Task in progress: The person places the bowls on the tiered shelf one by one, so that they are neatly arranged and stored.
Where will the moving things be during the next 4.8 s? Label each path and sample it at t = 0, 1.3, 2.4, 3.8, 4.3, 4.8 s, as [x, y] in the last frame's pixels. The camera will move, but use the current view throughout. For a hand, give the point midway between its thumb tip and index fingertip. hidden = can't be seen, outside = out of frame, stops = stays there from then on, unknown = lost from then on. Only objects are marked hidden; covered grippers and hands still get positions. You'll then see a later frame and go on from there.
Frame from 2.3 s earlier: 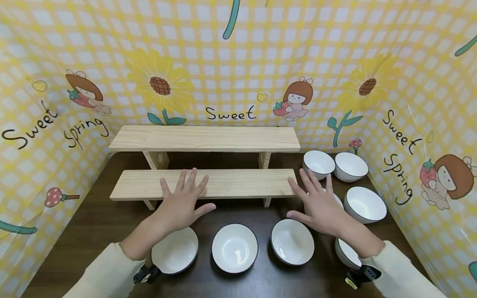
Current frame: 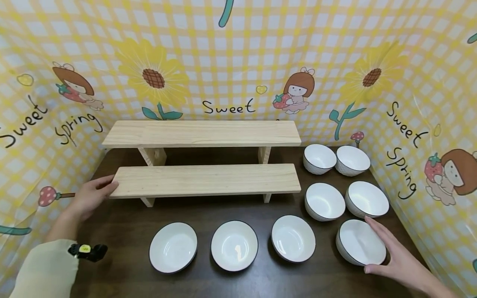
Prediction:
white bowl with dark rim: [361, 243] [359, 243] [355, 210] [246, 156] [210, 145] [178, 136]
right hand: [354, 243] [348, 239] [343, 208] [238, 154] [204, 143] [172, 131]

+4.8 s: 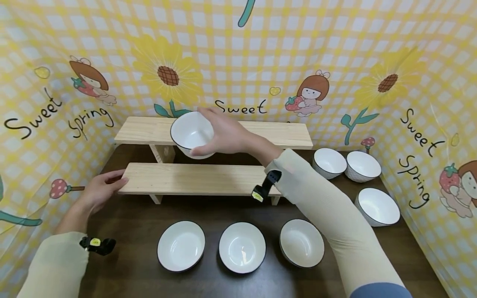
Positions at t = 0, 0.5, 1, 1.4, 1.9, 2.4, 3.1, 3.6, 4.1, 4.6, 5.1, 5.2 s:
white bowl with dark rim: [193, 135] [177, 128] [176, 127] [172, 123] [170, 122] [166, 121] stops
right hand: [186, 130] [169, 124] [167, 123] [167, 119] [166, 119] [162, 116] [163, 117] [171, 118] [185, 127] [203, 151] unknown

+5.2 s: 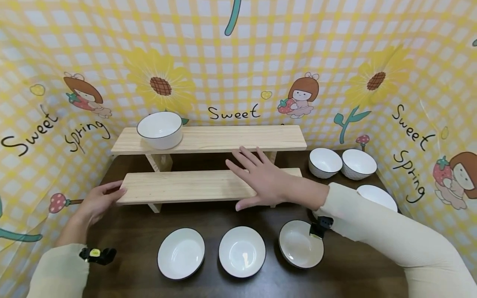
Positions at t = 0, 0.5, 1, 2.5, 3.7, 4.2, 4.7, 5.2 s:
white bowl with dark rim: [301, 244] [301, 244] [301, 244] [301, 244] [302, 245] [304, 236] [304, 219] [299, 200]

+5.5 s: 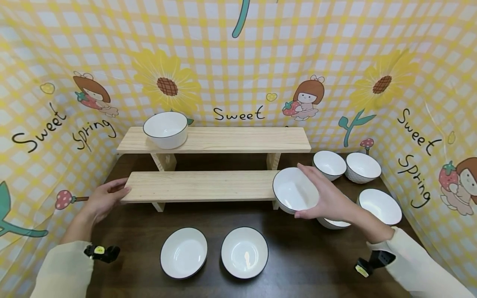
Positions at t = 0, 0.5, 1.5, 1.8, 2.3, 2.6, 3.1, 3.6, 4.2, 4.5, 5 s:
white bowl with dark rim: [296, 191] [283, 175] [251, 150] [239, 143] [228, 136] [222, 134] [215, 131] [209, 131] stops
right hand: [287, 188] [275, 172] [243, 146] [231, 140] [222, 133] [217, 130] [207, 128] [202, 126] [200, 125] stops

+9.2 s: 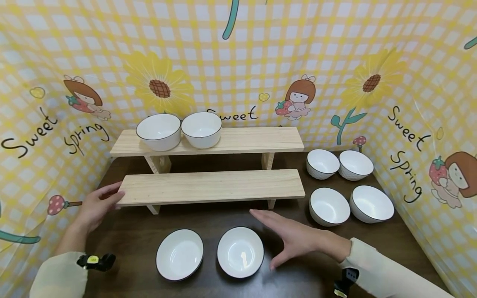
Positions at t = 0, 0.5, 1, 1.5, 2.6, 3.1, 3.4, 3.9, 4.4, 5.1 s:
white bowl with dark rim: [240, 252] [240, 252] [240, 252] [240, 252] [240, 254] [243, 248] [248, 245] [255, 237] [263, 227] [271, 212]
right hand: [252, 237] [245, 245] [236, 251] [233, 252] [232, 251] [236, 245] [239, 242] [247, 235] [255, 225] [262, 210]

